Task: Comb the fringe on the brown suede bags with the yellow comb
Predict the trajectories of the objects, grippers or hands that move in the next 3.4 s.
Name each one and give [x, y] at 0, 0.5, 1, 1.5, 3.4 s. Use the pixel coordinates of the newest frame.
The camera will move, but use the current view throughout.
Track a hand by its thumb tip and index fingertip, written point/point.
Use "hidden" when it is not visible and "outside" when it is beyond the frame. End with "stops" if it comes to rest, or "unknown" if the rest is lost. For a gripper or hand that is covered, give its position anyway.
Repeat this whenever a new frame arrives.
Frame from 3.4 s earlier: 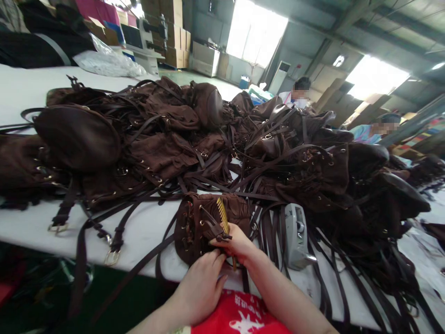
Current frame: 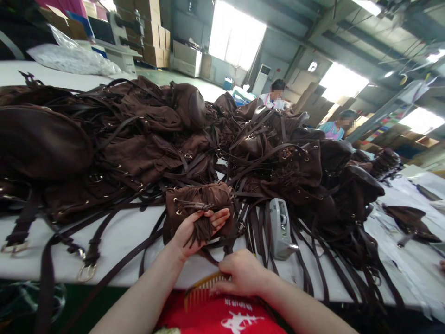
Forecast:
yellow wide-tooth comb: [209, 288] [207, 263] [246, 204] [237, 220] [230, 227]
brown suede fringed bag: [200, 215] [202, 216] [201, 223] [195, 236] hidden
left hand: [208, 212]/[208, 217] [209, 216]/[213, 222] [213, 227]/[210, 244] [207, 238]/[197, 262] unknown
right hand: [214, 287]/[229, 274] [214, 272]/[223, 264] [249, 216]/[248, 223] [249, 227]/[245, 224] [244, 232]/[240, 230]

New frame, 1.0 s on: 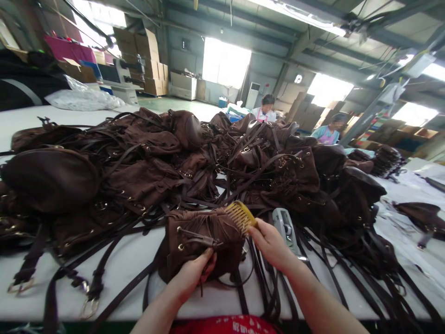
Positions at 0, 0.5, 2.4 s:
yellow wide-tooth comb: [245, 219] [239, 236] [232, 244]
brown suede fringed bag: [203, 243] [198, 257] hidden
left hand: [215, 246]/[213, 264] [209, 258]/[201, 286] unknown
right hand: [249, 230]/[249, 238] [252, 242]/[247, 239] [247, 248]/[244, 246]

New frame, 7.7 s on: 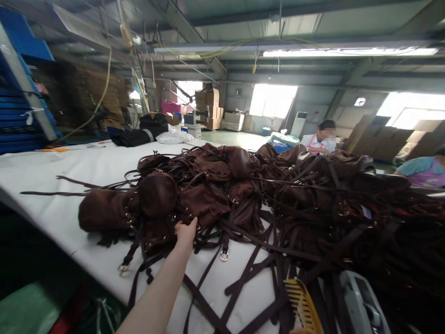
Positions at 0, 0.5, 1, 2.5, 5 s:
yellow wide-tooth comb: hidden hidden [312, 302] [257, 304] [252, 290]
brown suede fringed bag: hidden [232, 221] [260, 294] [248, 298] [236, 252]

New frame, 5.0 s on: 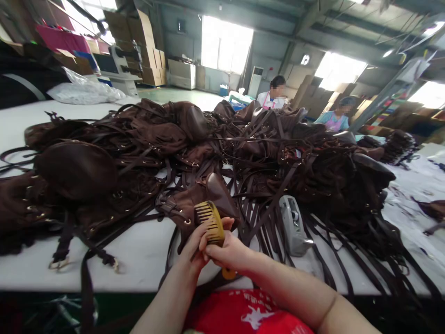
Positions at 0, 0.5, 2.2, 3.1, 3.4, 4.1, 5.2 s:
yellow wide-tooth comb: [214, 232] [221, 223] [233, 250] [214, 253] [218, 258] [215, 220] [218, 216]
brown suede fringed bag: [198, 209] [196, 218] hidden [200, 216] [198, 216] [194, 213] [192, 214]
left hand: [214, 221]/[217, 221] [214, 229]/[217, 230] unknown
right hand: [205, 253]/[202, 253] [229, 228]/[228, 231] [239, 264]/[245, 273] [216, 258]/[226, 259] [220, 269]/[231, 270] [223, 224]/[225, 230] [225, 222]/[231, 225]

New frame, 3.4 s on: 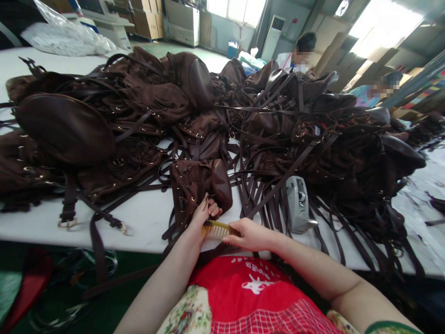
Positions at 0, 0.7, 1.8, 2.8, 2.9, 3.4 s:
yellow wide-tooth comb: [221, 230] [219, 195] [222, 191] [223, 223] [220, 233] [224, 191]
left hand: [208, 195]/[211, 204] [203, 192]/[215, 192] [197, 191]/[217, 193] [212, 197]/[211, 203] [213, 198]/[208, 205] [205, 194]/[219, 196]
right hand: [224, 241]/[233, 242] [227, 199]/[229, 205] [230, 197]/[235, 200] [225, 230]/[233, 233] [224, 237]/[233, 239] [232, 197]/[236, 200]

